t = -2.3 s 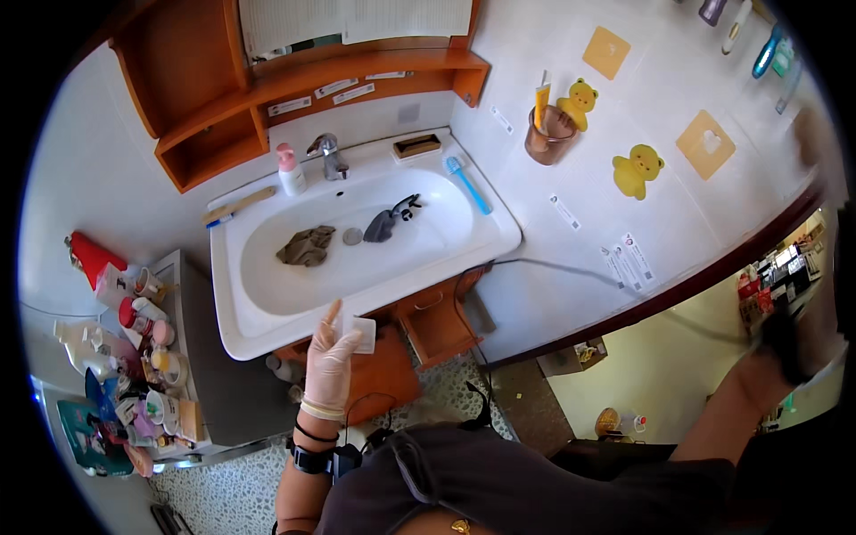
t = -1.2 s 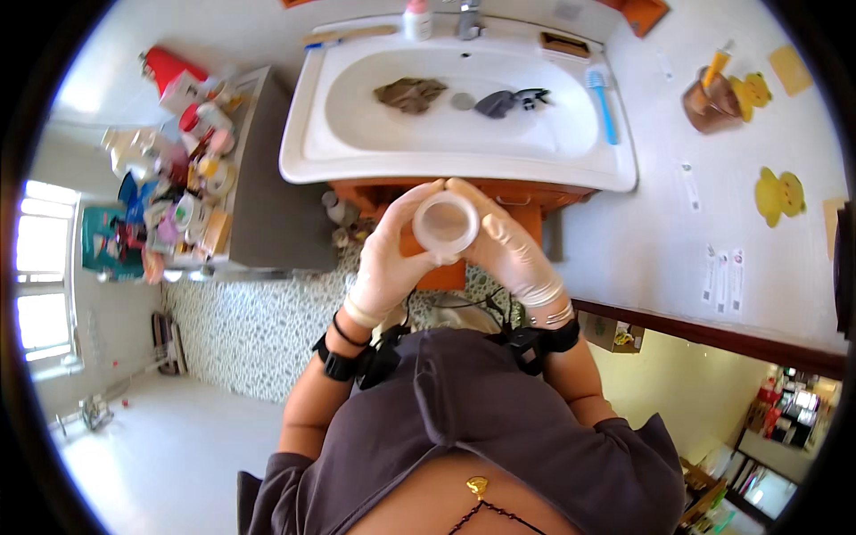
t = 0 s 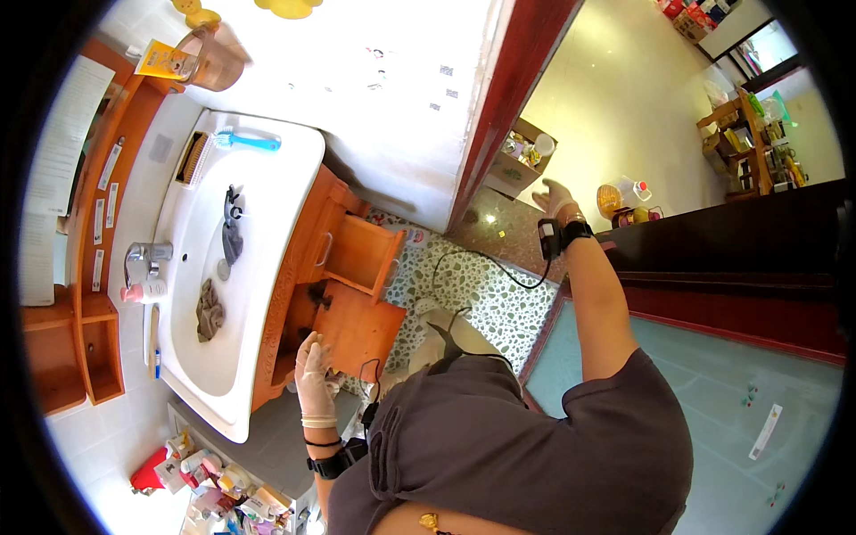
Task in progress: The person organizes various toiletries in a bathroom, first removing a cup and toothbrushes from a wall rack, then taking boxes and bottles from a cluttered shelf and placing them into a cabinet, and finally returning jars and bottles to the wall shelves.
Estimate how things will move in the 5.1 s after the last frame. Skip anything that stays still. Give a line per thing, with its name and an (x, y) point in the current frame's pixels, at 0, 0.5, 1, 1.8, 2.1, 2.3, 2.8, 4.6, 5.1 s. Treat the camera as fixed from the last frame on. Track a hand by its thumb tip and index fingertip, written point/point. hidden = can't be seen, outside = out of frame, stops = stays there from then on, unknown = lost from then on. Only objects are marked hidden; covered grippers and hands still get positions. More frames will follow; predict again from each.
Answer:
left hand: (308, 343)/(313, 332) (245, 451)/(243, 438) outside (296, 512)/(296, 519) (284, 510)/(286, 526) (285, 520)/(284, 534) (248, 519)/(242, 518) (220, 497)/(210, 497) outside
right hand: (544, 182)/(539, 187) (430, 264)/(432, 270) (334, 293)/(341, 299) (266, 473)/(254, 463) (265, 479)/(255, 469) (259, 478)/(253, 472) (250, 479)/(248, 475) (230, 462)/(231, 457) (224, 483)/(192, 433)

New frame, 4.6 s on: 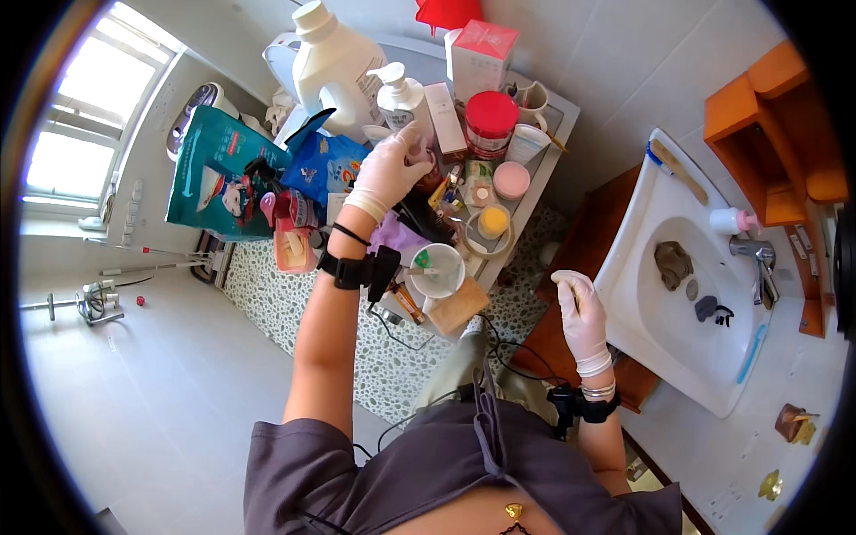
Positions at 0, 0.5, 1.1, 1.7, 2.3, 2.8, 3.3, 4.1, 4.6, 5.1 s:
pink soap dish: (294, 249) (294, 249) (294, 249) (294, 249) (301, 229) (296, 234) stops
large white box with pink top: (481, 59) (481, 59) (481, 59) (481, 59) (481, 59) (481, 59) (481, 59) (481, 59) (480, 62) (593, 28)
left hand: (429, 163)/(419, 130) (344, 313)/(230, 295) (357, 378)/(237, 384) (335, 276)/(309, 255) (328, 257)/(282, 231) (287, 249)/(251, 247) (274, 230)/(254, 230) (255, 262)/(221, 260) (328, 273)/(301, 251) (373, 268)/(345, 235)
right hand: (563, 288)/(561, 282) (629, 390)/(666, 308) (540, 414)/(585, 313) (418, 269)/(418, 222) unknown

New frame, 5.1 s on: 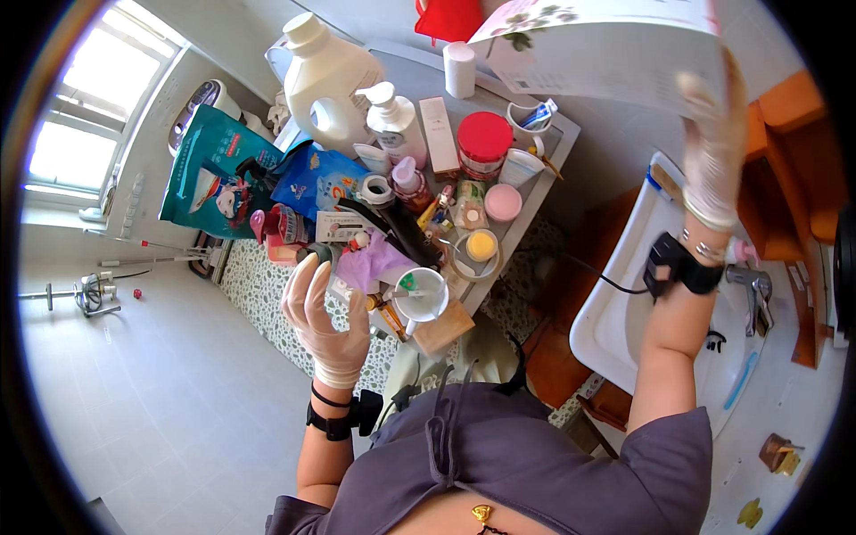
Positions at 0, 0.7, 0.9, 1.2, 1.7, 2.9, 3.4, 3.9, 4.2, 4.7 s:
large white box with pink top: (602, 53) (395, 317) (307, 320) (292, 342) (296, 325) (478, 430) (555, 406) (606, 342) (613, 307) (604, 297)
slim white box with rose-brown top: (439, 136) (439, 136) (439, 136) (439, 136) (423, 58) (547, 479) (538, 462) (520, 438) (516, 424) (522, 416)
left hand: (353, 293)/(325, 263) (405, 386)/(351, 310) (355, 380)/(337, 344) (328, 380)/(286, 349) (326, 366)/(271, 336) (443, 443)/(463, 404) (523, 409)/(548, 375) (594, 328)/(604, 305) (606, 292)/(615, 268) (599, 280)/(595, 254)
right hand: (675, 87)/(701, 47) (491, 251)/(465, 166) (433, 87)/(450, 78) (450, 112)/(452, 99) (430, 43)/(450, 42) (515, 473)/(545, 460) (537, 453)/(554, 446) (523, 434)/(532, 426) (517, 421)/(526, 413) (524, 416)/(531, 408)

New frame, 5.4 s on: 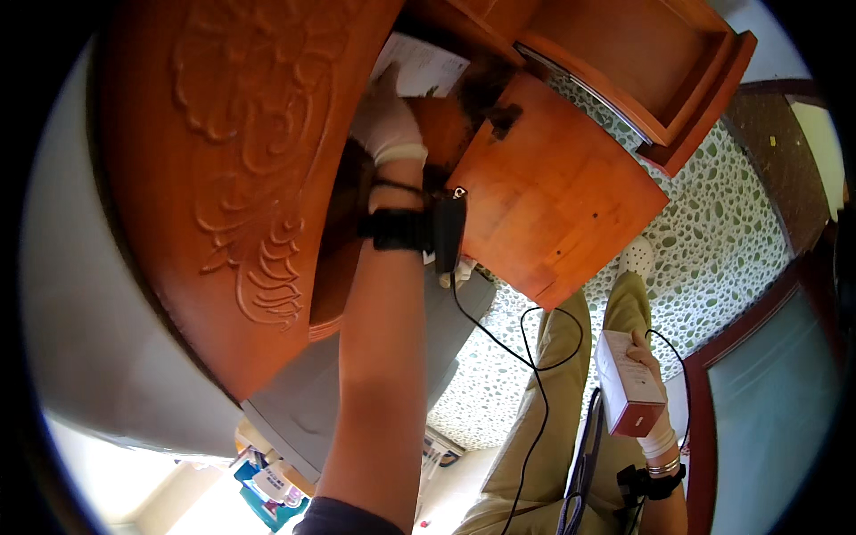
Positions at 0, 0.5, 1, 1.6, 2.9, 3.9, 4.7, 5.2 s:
large white box with pink top: (417, 68) (407, 42) (398, 43) stops
slim white box with rose-brown top: (629, 383) (626, 361) (547, 257) (448, 55) (453, 66) (476, 79) (450, 54) (439, 48)
left hand: (395, 66)/(345, 69) (400, 53)/(353, 65) (547, 321)/(543, 209) (440, 60)/(399, 51) (474, 79)/(418, 71) (469, 105)/(424, 82) (443, 46)/(433, 60) (469, 215)/(468, 207)
right hand: (618, 392)/(628, 353) (619, 361)/(624, 328) (571, 255)/(568, 213) (608, 275)/(621, 240) (628, 317)/(628, 295) (633, 313)/(630, 293) (640, 315)/(635, 296) (655, 302)/(636, 301)

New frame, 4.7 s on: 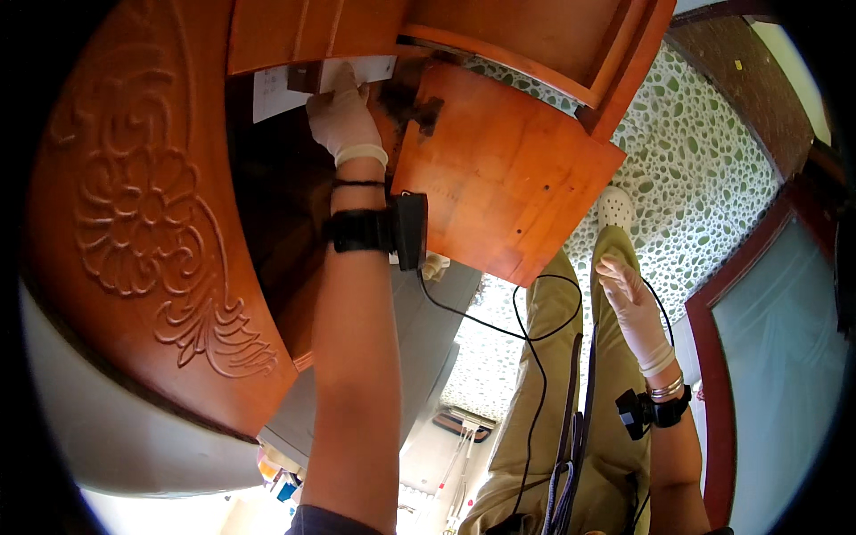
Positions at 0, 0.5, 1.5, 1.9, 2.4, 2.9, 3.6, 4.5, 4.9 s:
orange wooden cabinet door: (506, 173) (506, 173) (398, 178) (368, 179) (331, 162) (333, 177) (508, 203) (467, 211) (467, 211)
left hand: (339, 63)/(339, 76) (417, 215)/(415, 206) (407, 353)/(336, 344) (374, 353)/(302, 356) (355, 342)/(285, 357) (339, 330)/(270, 342) (520, 346)/(506, 322) (553, 384)/(542, 381) (488, 486)/(485, 482)
right hand: (607, 281)/(602, 259) (622, 264)/(605, 264) (359, 332)/(386, 242) (322, 318)/(350, 223) (276, 273)/(273, 193) (317, 281)/(319, 199) (551, 265)/(550, 240) (609, 246)/(625, 223) (625, 326)/(667, 350)

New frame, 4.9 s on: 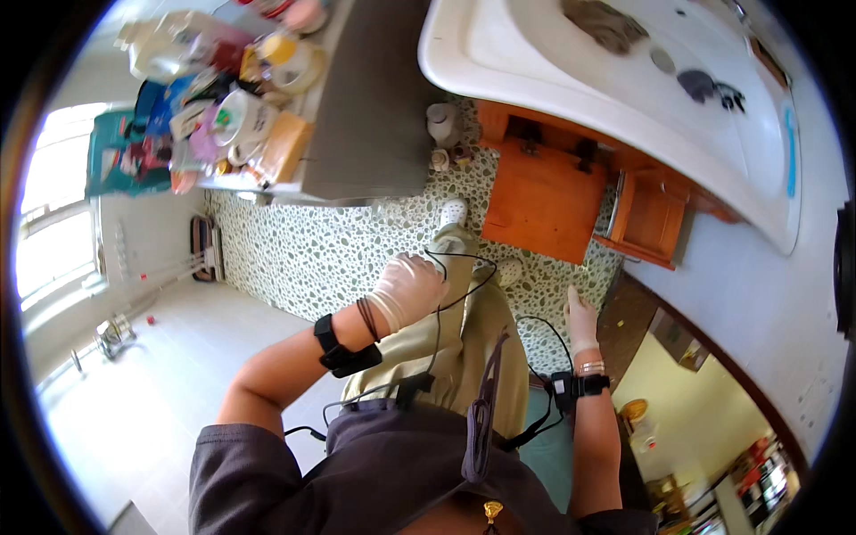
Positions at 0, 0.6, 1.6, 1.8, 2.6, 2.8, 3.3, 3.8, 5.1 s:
slim white toothbrush: hidden hidden hidden hidden (185, 107) (223, 100) (247, 105) stops
clear plastic packaging: hidden hidden (274, 106) (276, 106) (298, 130) (314, 138) (347, 146) (436, 220) (195, 149)
left hand: (437, 289)/(420, 286) (298, 236)/(294, 216) (245, 173)/(240, 163) (254, 162)/(242, 149) (164, 113)/(166, 94) (217, 103)/(216, 83) (240, 118)/(240, 109) (206, 118)/(193, 94) (191, 185)/(207, 184)
right hand: (573, 284)/(568, 311) (469, 216)/(476, 216) (294, 134)/(312, 93) (263, 126)/(273, 86) (282, 89)/(306, 66) (319, 96)/(328, 80) (363, 129)/(366, 102) (561, 205)/(427, 128) (350, 95)/(346, 111)

